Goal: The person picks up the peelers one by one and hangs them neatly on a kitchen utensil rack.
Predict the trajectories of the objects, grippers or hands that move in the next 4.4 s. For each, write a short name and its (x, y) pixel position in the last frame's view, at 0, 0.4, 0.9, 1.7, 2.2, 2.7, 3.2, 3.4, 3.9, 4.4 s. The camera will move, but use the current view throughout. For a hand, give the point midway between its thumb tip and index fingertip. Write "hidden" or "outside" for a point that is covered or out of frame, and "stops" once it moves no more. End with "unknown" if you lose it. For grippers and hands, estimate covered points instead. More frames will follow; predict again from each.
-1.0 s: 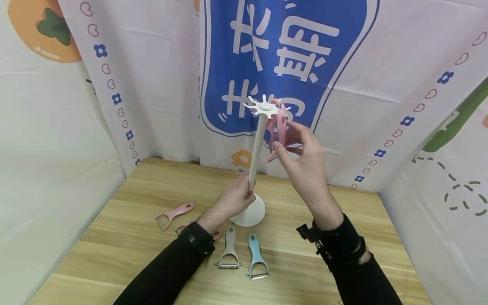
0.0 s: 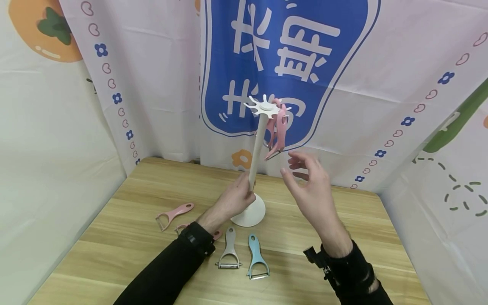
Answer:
right hand: (278, 163) (274, 174) (268, 187) (258, 208) (252, 221) (249, 233) (248, 242) (248, 244) stops

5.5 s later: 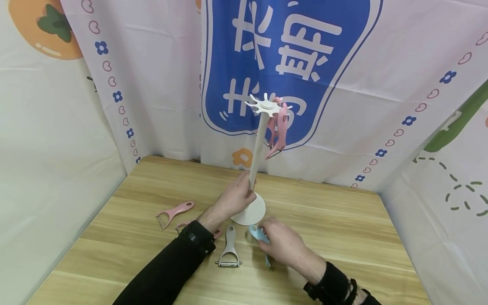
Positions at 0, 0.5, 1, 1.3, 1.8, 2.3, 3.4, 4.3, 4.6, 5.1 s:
blue peeler: (264, 245) (265, 237) (266, 230) (268, 226) (269, 216) (270, 209) (274, 191) (277, 173) (277, 165) (277, 148)
right hand: (253, 235) (254, 229) (255, 223) (257, 219) (260, 209) (261, 203) (265, 188) (270, 170) (271, 162) (271, 145)

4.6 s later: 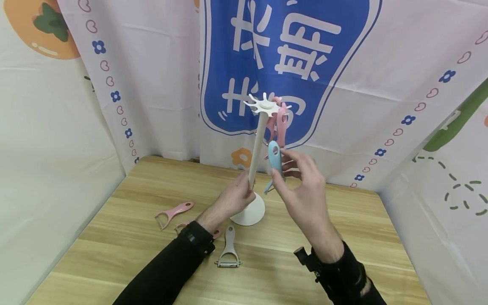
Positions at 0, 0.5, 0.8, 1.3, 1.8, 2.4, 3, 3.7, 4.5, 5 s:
blue peeler: (276, 165) (276, 148) (275, 140) (272, 135) (268, 134) (296, 148) stops
white utensil rack: (255, 159) (255, 159) (255, 159) (255, 159) (255, 159) (255, 159) (255, 159) (254, 161) (266, 170) (275, 173)
left hand: (246, 185) (246, 186) (246, 186) (246, 186) (246, 186) (246, 187) (245, 187) (247, 186) (257, 194) (265, 196)
right hand: (270, 162) (270, 145) (270, 138) (267, 133) (265, 134) (280, 145) (286, 161) (274, 173) (274, 175) (270, 177)

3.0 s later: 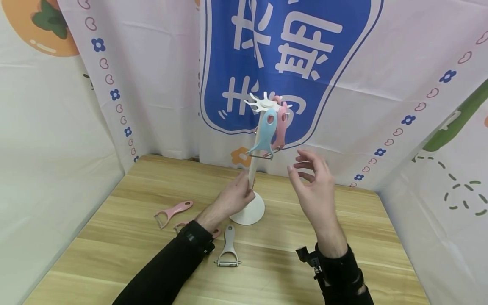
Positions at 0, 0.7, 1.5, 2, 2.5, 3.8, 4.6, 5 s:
white utensil rack: (255, 159) (254, 160) (266, 169) (275, 173) stops
left hand: (245, 186) (247, 185) (257, 193) (265, 195) (265, 196) (213, 189) (180, 204) (171, 210)
right hand: (286, 160) (274, 172) (274, 175) (270, 176) (268, 178) (264, 180) stops

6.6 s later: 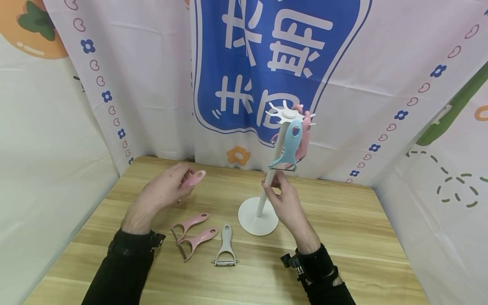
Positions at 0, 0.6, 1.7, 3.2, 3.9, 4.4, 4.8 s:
pink peeler: (187, 184) (194, 174) (220, 164) (245, 134) (256, 123) (262, 113) (266, 111)
left hand: (191, 178) (193, 171) (219, 162) (242, 131) (253, 119) (260, 110) (263, 106)

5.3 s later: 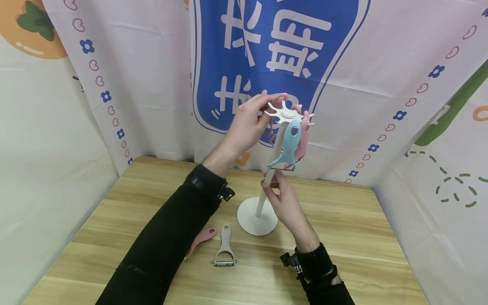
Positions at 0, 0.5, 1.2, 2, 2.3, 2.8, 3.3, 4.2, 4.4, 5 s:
pink peeler: (271, 113) (273, 118) (274, 120) (274, 123) stops
left hand: (271, 106) (271, 110) (273, 114) (271, 121) (267, 123) (254, 134) (242, 151) (224, 181) (222, 188) (210, 207)

